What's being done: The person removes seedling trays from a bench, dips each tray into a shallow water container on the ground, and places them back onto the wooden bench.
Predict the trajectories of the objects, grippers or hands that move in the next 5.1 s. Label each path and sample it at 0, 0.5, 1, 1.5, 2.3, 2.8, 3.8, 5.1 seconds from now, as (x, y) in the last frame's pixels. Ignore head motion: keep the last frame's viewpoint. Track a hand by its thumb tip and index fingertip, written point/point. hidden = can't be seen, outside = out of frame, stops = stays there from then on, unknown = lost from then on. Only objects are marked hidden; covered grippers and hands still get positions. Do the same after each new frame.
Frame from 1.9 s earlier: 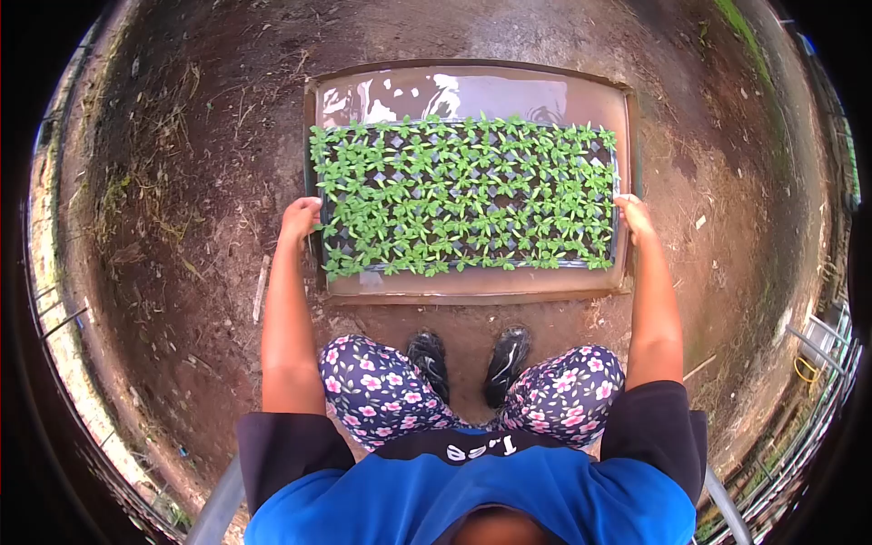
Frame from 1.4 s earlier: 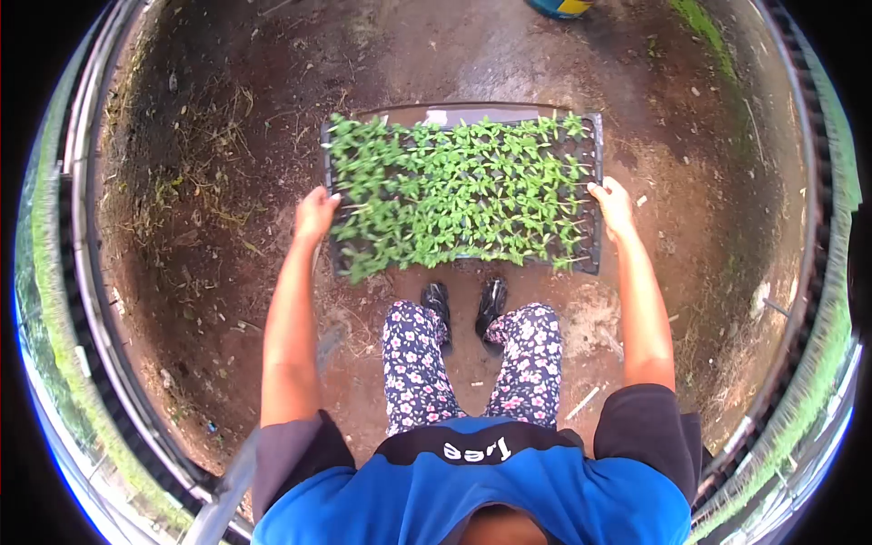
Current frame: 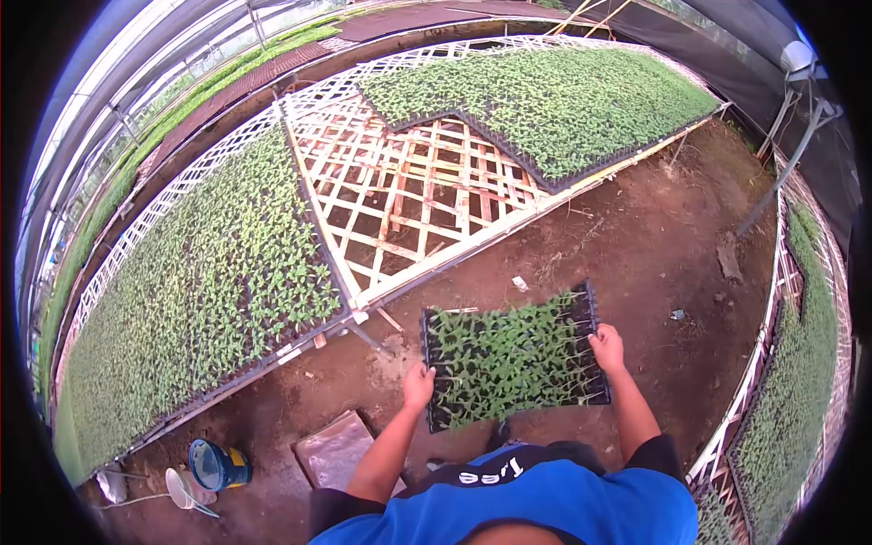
black seedling tray: (512, 361) (477, 202) (375, 163) (388, 200) (377, 184) (360, 151) (349, 122) (349, 116)
left hand: (434, 371)/(424, 378) (394, 145)/(384, 146) (340, 103)/(336, 100) (338, 128)/(334, 128) (339, 187)/(337, 190) (327, 143)/(325, 148) (310, 130)/(307, 132) (371, 156)/(371, 157)
right hand: (593, 338)/(604, 342) (594, 209)/(605, 218) (420, 197)/(422, 199) (444, 201)/(445, 208) (407, 152)/(410, 152) (379, 118)/(385, 119) (366, 93)/(367, 91) (413, 136)/(412, 140)

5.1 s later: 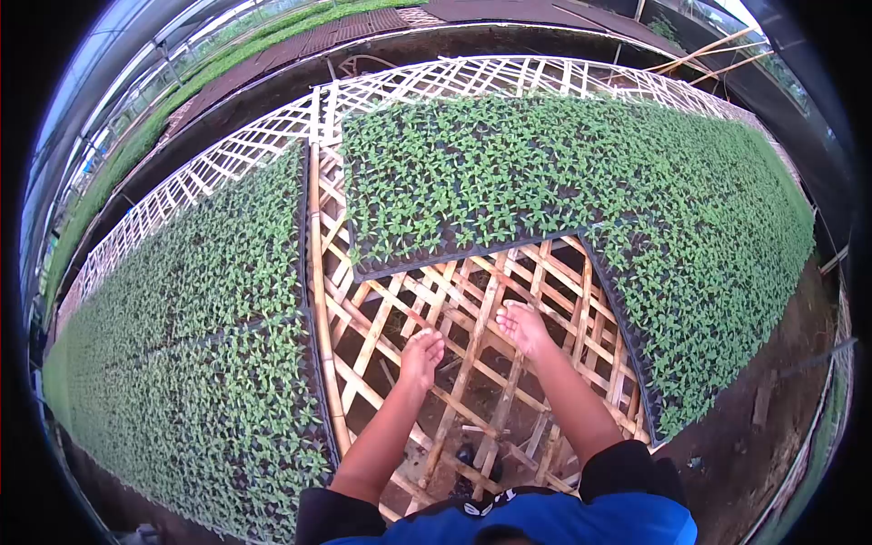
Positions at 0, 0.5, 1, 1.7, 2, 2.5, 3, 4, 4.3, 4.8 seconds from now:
black seedling tray: (259, 422) (259, 422) (259, 422) (241, 443) (222, 394) (186, 386) (173, 535) outside outside outside
left hand: (430, 334)/(431, 333) (408, 519)/(410, 516) outside outside outside outside outside outside outside outside
right hand: (511, 303)/(507, 303) (412, 485)/(407, 480) outside outside (153, 536)/(156, 537) unknown

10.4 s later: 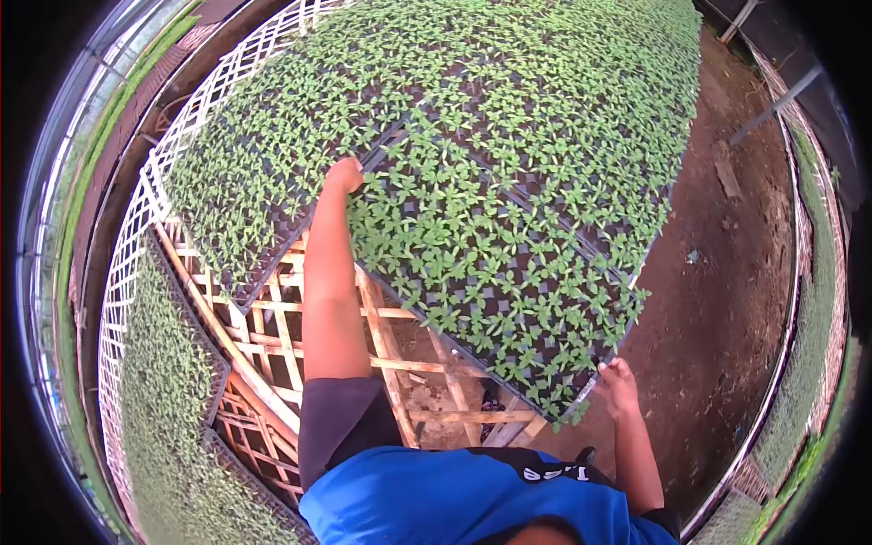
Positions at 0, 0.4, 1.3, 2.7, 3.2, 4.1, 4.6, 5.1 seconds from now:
black seedling tray: (490, 266) (488, 270) (461, 256) stops
black seedling tray: (163, 341) (163, 341) (163, 341) (163, 341) (170, 352) (137, 356) (110, 382) outside
left hand: (356, 175)/(356, 166) (353, 171)/(351, 163) (406, 476)/(399, 468) (397, 537)/(387, 532) outside outside outside outside
right hand: (602, 365)/(607, 364) (601, 350)/(601, 348) (631, 268)/(632, 274) (384, 476)/(372, 464) (213, 411)/(215, 410) (100, 417)/(104, 415) unknown

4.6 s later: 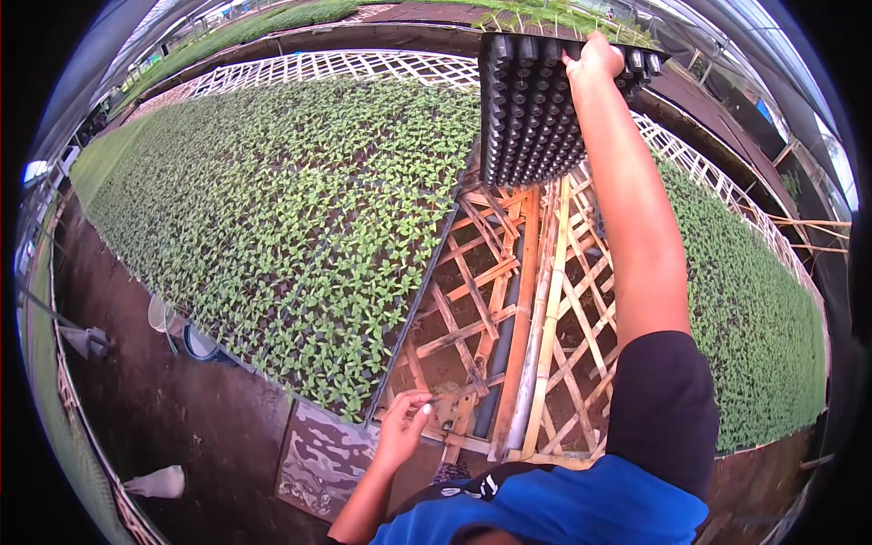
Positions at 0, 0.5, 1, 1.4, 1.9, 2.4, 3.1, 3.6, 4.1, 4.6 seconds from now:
black seedling tray: (548, 102) (477, 252) outside (311, 519) (321, 484) (333, 481) stops
left hand: (428, 409)/(427, 399) (413, 446)/(439, 437) outside outside (318, 523)/(317, 526) (328, 524)/(326, 527) stops

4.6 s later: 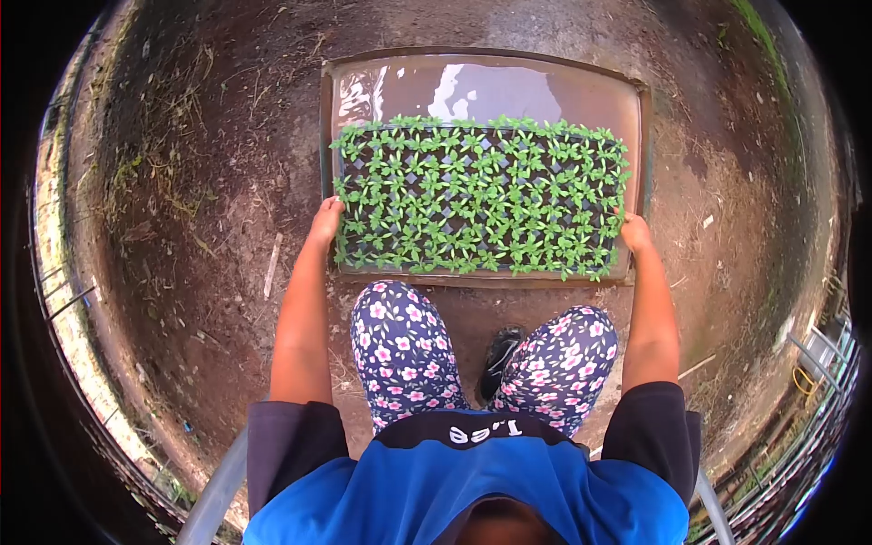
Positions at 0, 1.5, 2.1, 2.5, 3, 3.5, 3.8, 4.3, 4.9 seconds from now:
black seedling tray: (481, 198) (484, 195) hidden hidden hidden hidden (789, 461) hidden hidden
right hand: (620, 221)/(616, 209) (609, 205)/(617, 212) unknown

